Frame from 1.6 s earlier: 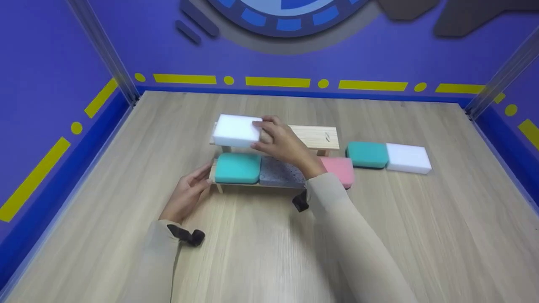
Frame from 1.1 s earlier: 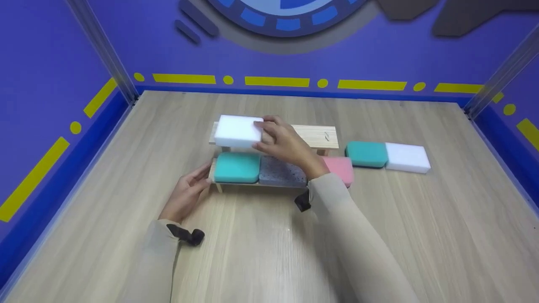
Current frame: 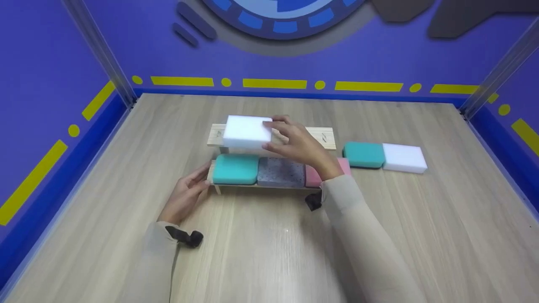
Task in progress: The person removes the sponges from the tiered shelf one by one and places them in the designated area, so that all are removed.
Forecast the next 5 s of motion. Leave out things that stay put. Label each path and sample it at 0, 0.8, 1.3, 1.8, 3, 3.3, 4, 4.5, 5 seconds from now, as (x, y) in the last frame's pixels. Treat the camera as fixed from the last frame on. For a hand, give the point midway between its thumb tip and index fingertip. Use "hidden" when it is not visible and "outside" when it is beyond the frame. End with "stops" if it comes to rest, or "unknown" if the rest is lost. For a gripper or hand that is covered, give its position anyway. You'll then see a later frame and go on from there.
white sponge: (248, 132) (263, 131) (273, 131) (285, 132) (315, 136) (322, 137) (336, 143) (348, 144) (355, 148)
right hand: (266, 138) (282, 137) (292, 138) (305, 140) (335, 146) (342, 148) (355, 153) (368, 154) (375, 157)

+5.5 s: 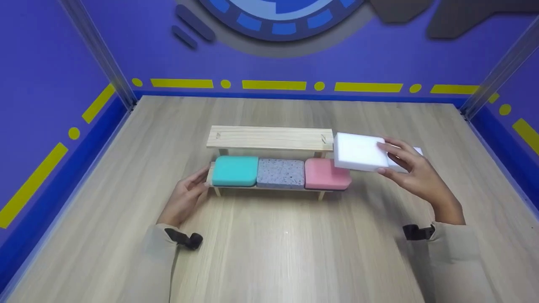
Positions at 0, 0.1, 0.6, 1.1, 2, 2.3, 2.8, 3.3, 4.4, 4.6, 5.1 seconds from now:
white sponge: (361, 151) (363, 152) (372, 155) (379, 159) (381, 167) (378, 172) (373, 178) stops
right hand: (381, 162) (383, 163) (392, 167) (399, 170) (401, 177) (396, 181) (389, 185) stops

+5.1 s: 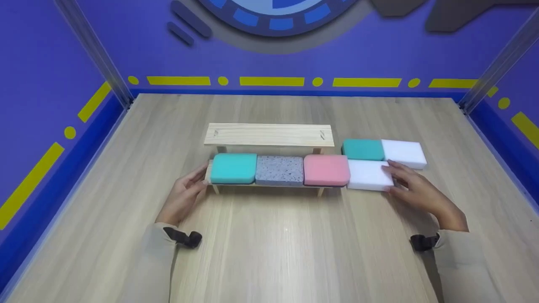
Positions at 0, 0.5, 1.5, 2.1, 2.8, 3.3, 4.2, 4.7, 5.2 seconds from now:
right hand: (387, 181) (387, 182) (391, 167) (385, 162) (362, 169) (349, 171) (333, 174) (329, 175) (327, 178)

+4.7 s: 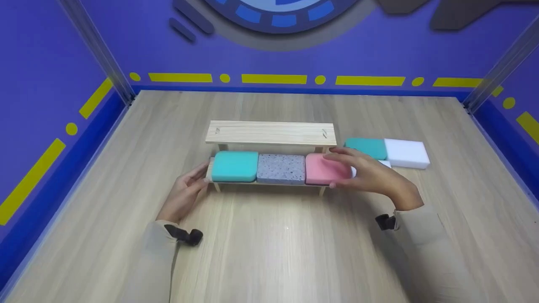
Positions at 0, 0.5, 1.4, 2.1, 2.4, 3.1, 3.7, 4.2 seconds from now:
pink sponge: (328, 168) (329, 168) (329, 168) (331, 169) (334, 168) (341, 168) (350, 166) (362, 164)
right hand: (331, 174) (329, 177) (330, 176) (333, 176) (335, 175) (344, 173) (354, 171) (365, 169)

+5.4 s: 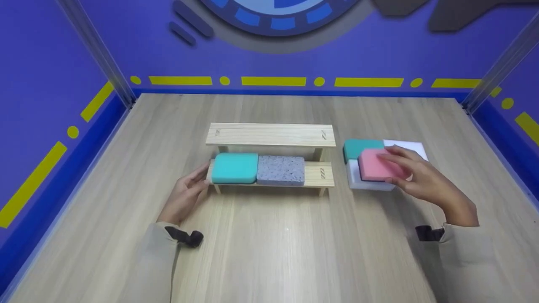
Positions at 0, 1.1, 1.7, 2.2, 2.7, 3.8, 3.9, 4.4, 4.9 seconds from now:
pink sponge: (385, 165) (404, 167) (411, 168) (415, 169) (419, 171) (416, 175) stops
right hand: (385, 171) (404, 174) (411, 176) (417, 175) (422, 176) (420, 180) (420, 180) (419, 182) (415, 185)

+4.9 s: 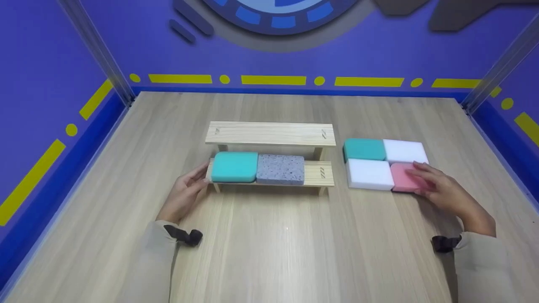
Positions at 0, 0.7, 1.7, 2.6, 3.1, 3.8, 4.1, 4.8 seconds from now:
right hand: (415, 185) (414, 184) (414, 174) (413, 162) (405, 158) (380, 155) (364, 155) (338, 162)

